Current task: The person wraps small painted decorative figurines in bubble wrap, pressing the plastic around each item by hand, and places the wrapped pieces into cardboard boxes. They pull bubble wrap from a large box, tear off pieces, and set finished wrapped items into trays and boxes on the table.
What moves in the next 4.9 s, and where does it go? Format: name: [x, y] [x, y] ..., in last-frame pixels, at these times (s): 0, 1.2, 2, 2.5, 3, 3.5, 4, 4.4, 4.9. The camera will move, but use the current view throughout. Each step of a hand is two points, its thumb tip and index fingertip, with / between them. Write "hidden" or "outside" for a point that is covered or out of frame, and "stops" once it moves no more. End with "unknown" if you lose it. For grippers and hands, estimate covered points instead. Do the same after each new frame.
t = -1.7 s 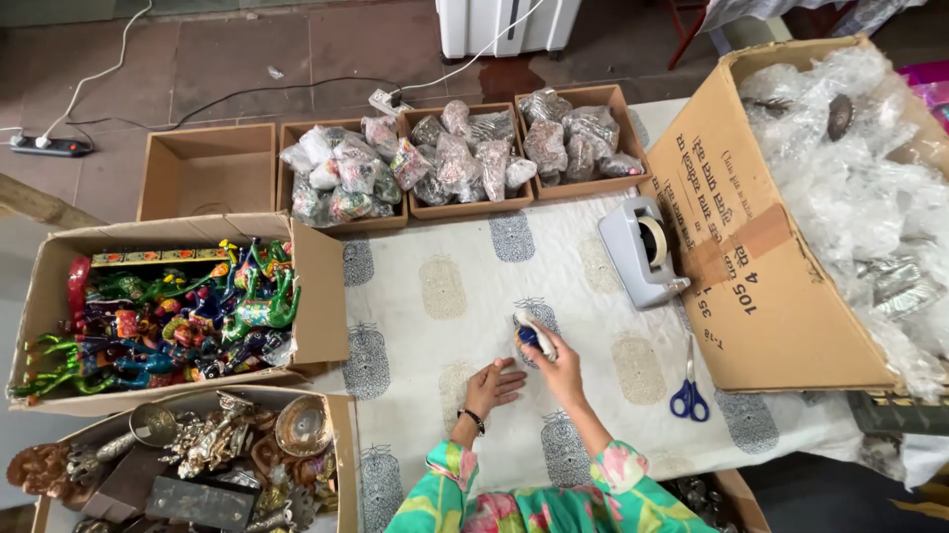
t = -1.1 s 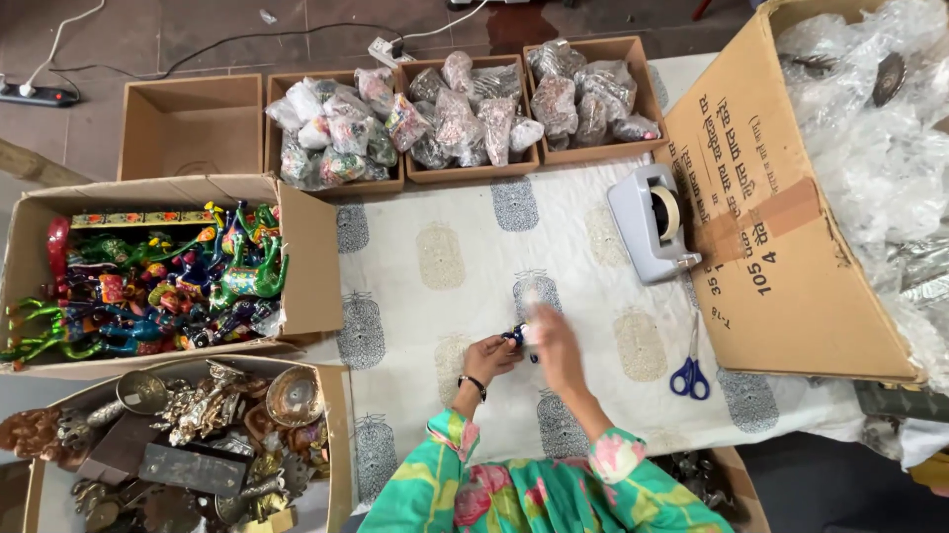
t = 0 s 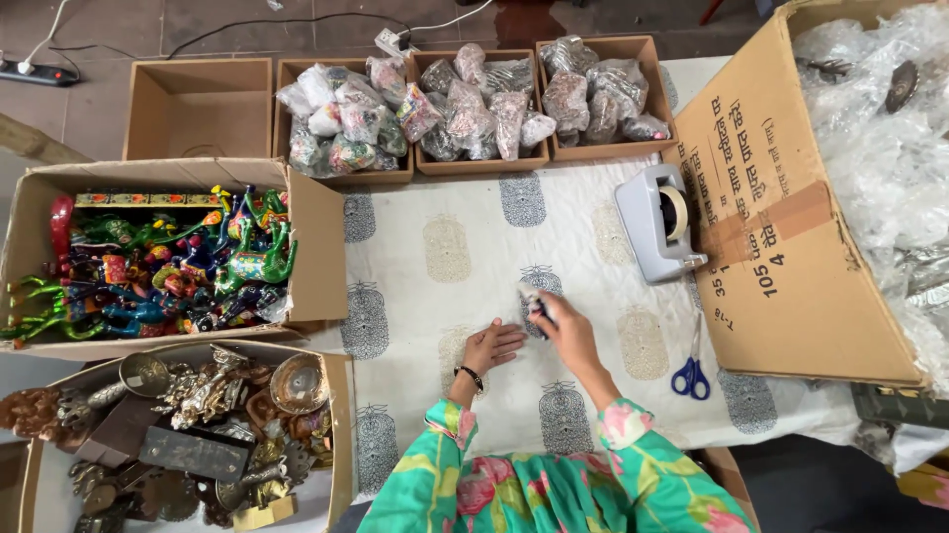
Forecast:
small white wiping cloth: [528, 298] [524, 286] [587, 308] [537, 291] [517, 295] [549, 286] [551, 305] [563, 319] [529, 313]
left hand: [498, 319]/[516, 326] [505, 321]/[517, 322] [516, 329]/[518, 322] [514, 327]/[517, 321] [510, 322]/[510, 315] [513, 325]/[512, 316] [498, 314]/[510, 317] [507, 321]/[510, 318] [500, 313]/[512, 320]
right hand: [531, 316]/[541, 291] [538, 305]/[534, 292] [595, 336]/[586, 317] [538, 294]/[539, 283] [522, 316]/[512, 296] [553, 307]/[558, 287] [533, 313]/[544, 291] [538, 318]/[544, 318] [525, 331]/[532, 288]

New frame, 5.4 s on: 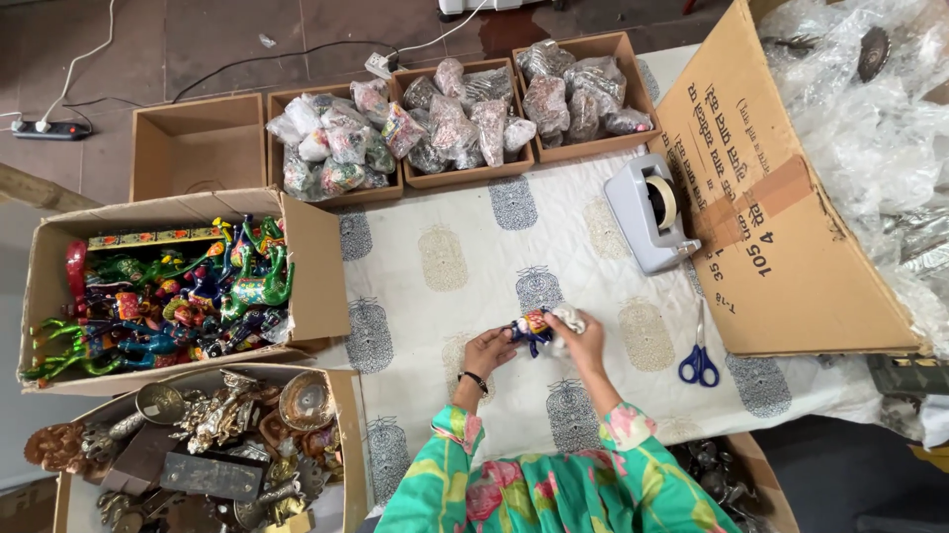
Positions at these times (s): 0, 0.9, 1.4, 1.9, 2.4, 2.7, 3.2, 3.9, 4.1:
small blue painted elephant figurine: [532, 326] [517, 326] [525, 316] [533, 305] [527, 323] [532, 335] [528, 332] [541, 331] [528, 336]
small white wiping cloth: [565, 323] [521, 309] [531, 305] [541, 301] [556, 315] [529, 310] [542, 315] [590, 321] [530, 317]
left hand: [507, 332]/[510, 328] [508, 334]/[508, 328] [507, 336]/[507, 330] [489, 321]/[503, 322] [508, 333]/[504, 326] [504, 330]/[506, 324] [496, 320]/[507, 321] [525, 358]/[521, 345] [516, 338]/[513, 331]
right hand: [548, 317]/[553, 313] [522, 316]/[524, 294] [508, 337]/[512, 303] [526, 320]/[533, 285] [529, 318]/[553, 322] [516, 335]/[533, 293] [533, 325]/[538, 311] [598, 334]/[589, 315] [554, 328]/[545, 312]

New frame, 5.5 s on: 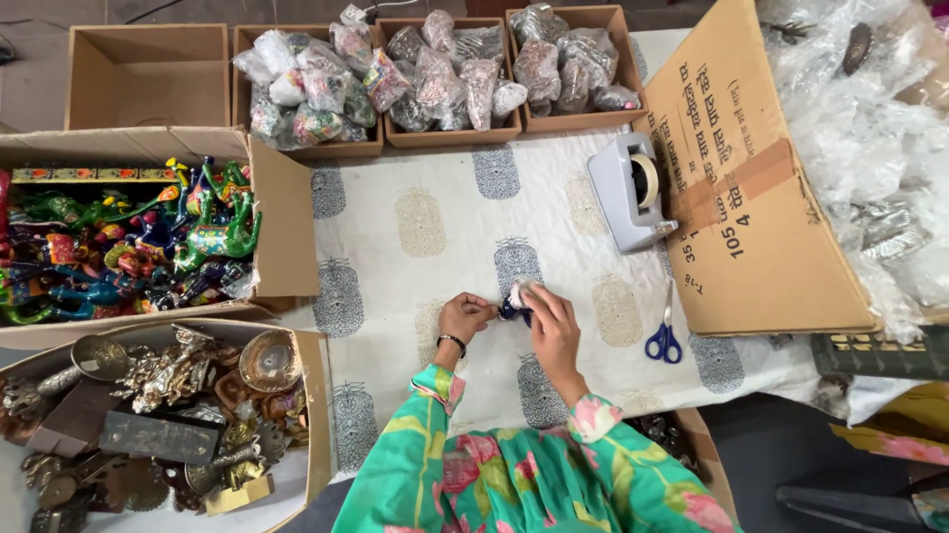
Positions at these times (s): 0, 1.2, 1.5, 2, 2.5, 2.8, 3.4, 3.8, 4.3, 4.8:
small blue painted elephant figurine: [513, 306] [529, 300] [514, 311] [502, 313] [498, 300] [500, 310] [493, 315] [508, 289] [514, 291] [517, 298]
small white wiping cloth: [519, 293] [561, 292] [522, 293] [506, 286] [518, 270] [521, 272] [496, 295] [508, 278] [530, 269] [543, 270]
left hand: [494, 309]/[484, 305] [499, 316]/[493, 309] [493, 314]/[486, 309] [484, 302]/[486, 306] [476, 295]/[484, 296] [485, 306]/[484, 303] [476, 299]/[484, 309] [484, 301]/[486, 294] [498, 313]/[491, 301] [497, 317]/[490, 302]
right hand: [537, 311]/[529, 294] [571, 296]/[565, 295] [537, 300]/[531, 287] [503, 319]/[496, 290] [520, 278]/[523, 266] [532, 289]/[534, 279] [489, 335]/[496, 281] [497, 296]/[506, 275] [529, 282]/[532, 282] [553, 278]/[551, 270]

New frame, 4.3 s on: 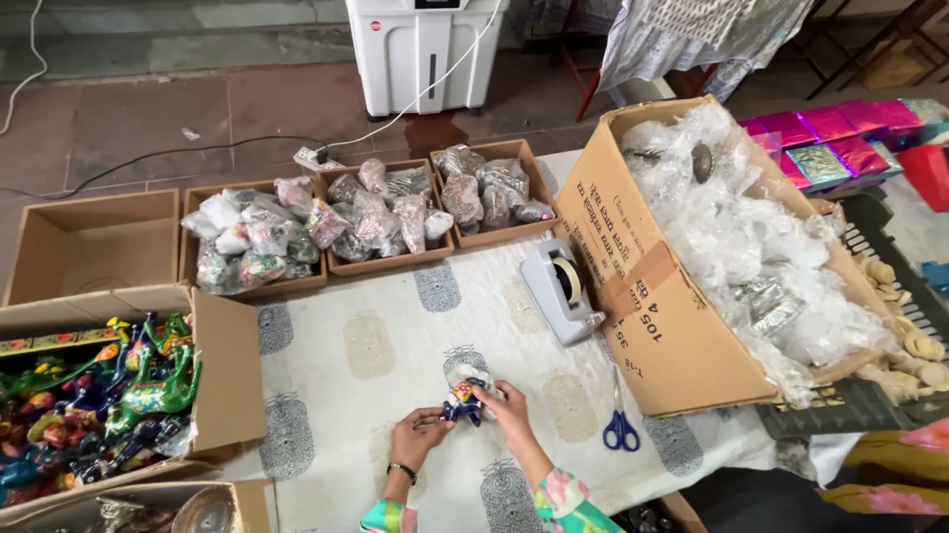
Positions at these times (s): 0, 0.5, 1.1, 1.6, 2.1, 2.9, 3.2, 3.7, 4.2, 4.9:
small blue painted elephant figurine: [464, 400] [469, 407] [469, 406] [467, 406] [461, 415] [466, 407] [428, 422] [452, 422] [460, 412] [448, 405]
small white wiping cloth: [476, 376] [485, 378] [491, 390] [494, 399] [472, 399] [488, 398] [442, 411] [449, 392] [477, 404] [453, 384]
left hand: [451, 426]/[443, 413] [450, 430]/[442, 415] [452, 428]/[442, 411] [451, 430]/[442, 414] [449, 429]/[441, 412] [449, 430]/[440, 414] [446, 432]/[436, 419] [445, 434]/[436, 418] [444, 434]/[434, 416] [428, 412]/[435, 409]
right hand: [475, 390]/[480, 389] [494, 384]/[493, 376] [513, 397]/[503, 380] [511, 408]/[501, 399] [494, 410]/[486, 391] [509, 404]/[500, 389] [477, 434]/[453, 409] [472, 415]/[463, 393] [500, 411]/[496, 386] [452, 415]/[455, 393]

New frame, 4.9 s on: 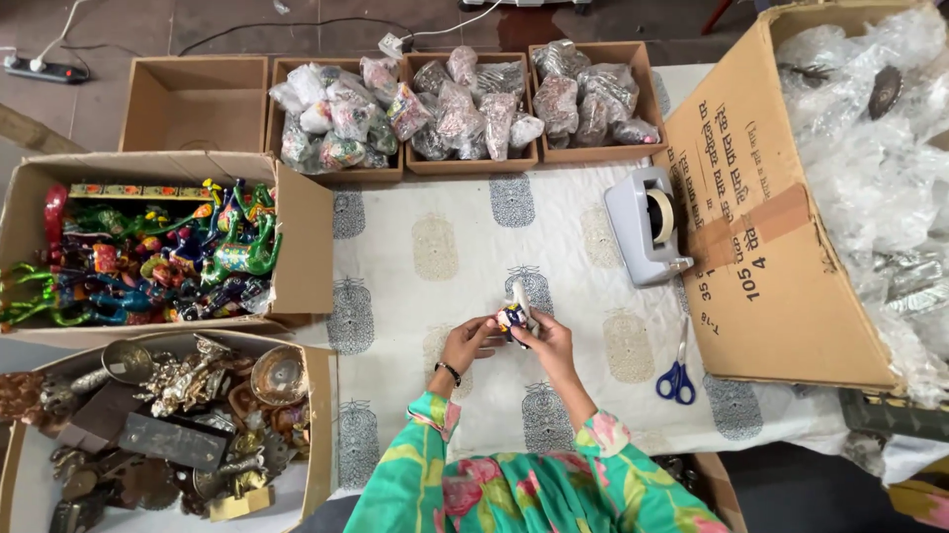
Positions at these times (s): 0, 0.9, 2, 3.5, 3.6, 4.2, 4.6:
small blue painted elephant figurine: [512, 318] [498, 334] [480, 331] [521, 303] [506, 309] [527, 304] [510, 311]
small white wiping cloth: [520, 299] [499, 318] [499, 323] [548, 294] [526, 298] [543, 284] [518, 302]
left hand: [490, 321]/[497, 320] [488, 327]/[495, 325] [502, 344]/[487, 318] [510, 315]/[508, 299] [507, 318]/[502, 303] [511, 318]/[505, 306] [517, 315]/[505, 305]
right hand: [515, 328]/[520, 308] [502, 341]/[509, 301] [510, 331]/[508, 319] [556, 306]/[559, 287] [539, 312]/[535, 302] [553, 289]/[555, 277] [533, 308]/[531, 294]

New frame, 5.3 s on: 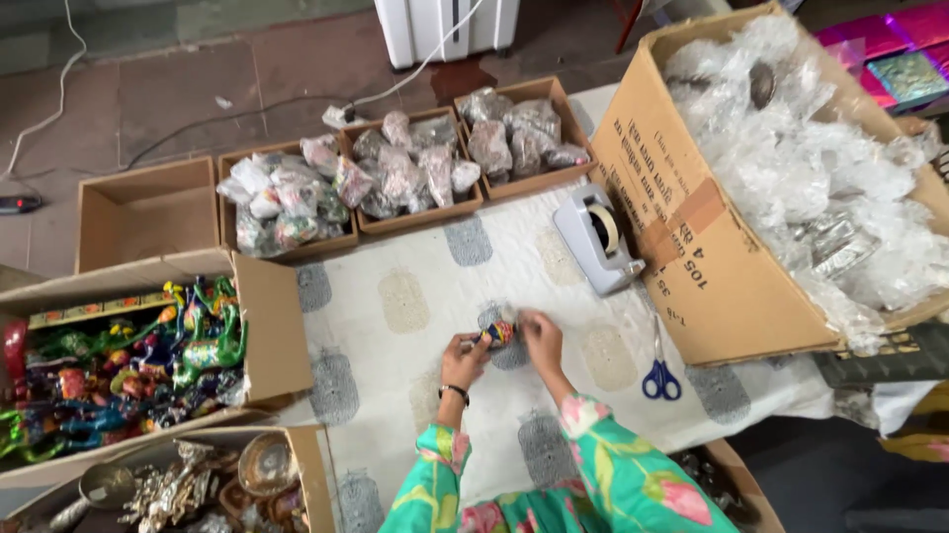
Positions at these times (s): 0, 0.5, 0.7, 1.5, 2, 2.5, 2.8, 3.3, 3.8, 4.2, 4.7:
small blue painted elephant figurine: [497, 335] [478, 341] [495, 342] [475, 377] [497, 360] [498, 357] [491, 363] [501, 360] [498, 360] [496, 360] [488, 340]
small white wiping cloth: [517, 326] [488, 333] [516, 337] [492, 358] [505, 335] [520, 349] [492, 358] [509, 328] [465, 360] [518, 346] [535, 362]
left hand: [488, 338]/[478, 337] [481, 344]/[475, 340] [487, 348]/[478, 346] [474, 368]/[479, 356] [478, 367]/[481, 360] [477, 368]/[481, 363] [477, 368]/[481, 363] [477, 371]/[480, 364] [474, 368]/[479, 365] [475, 370]/[479, 364] [475, 366]/[479, 355]
right hand: [525, 321]/[524, 311] [504, 335]/[494, 322] [523, 341]/[516, 328] [499, 374]/[487, 369] [522, 343]/[513, 320] [530, 359]/[524, 342] [508, 367]/[498, 352] [525, 332]/[514, 319] [477, 357]/[464, 350] [534, 349]/[529, 340] [545, 370]/[539, 360]

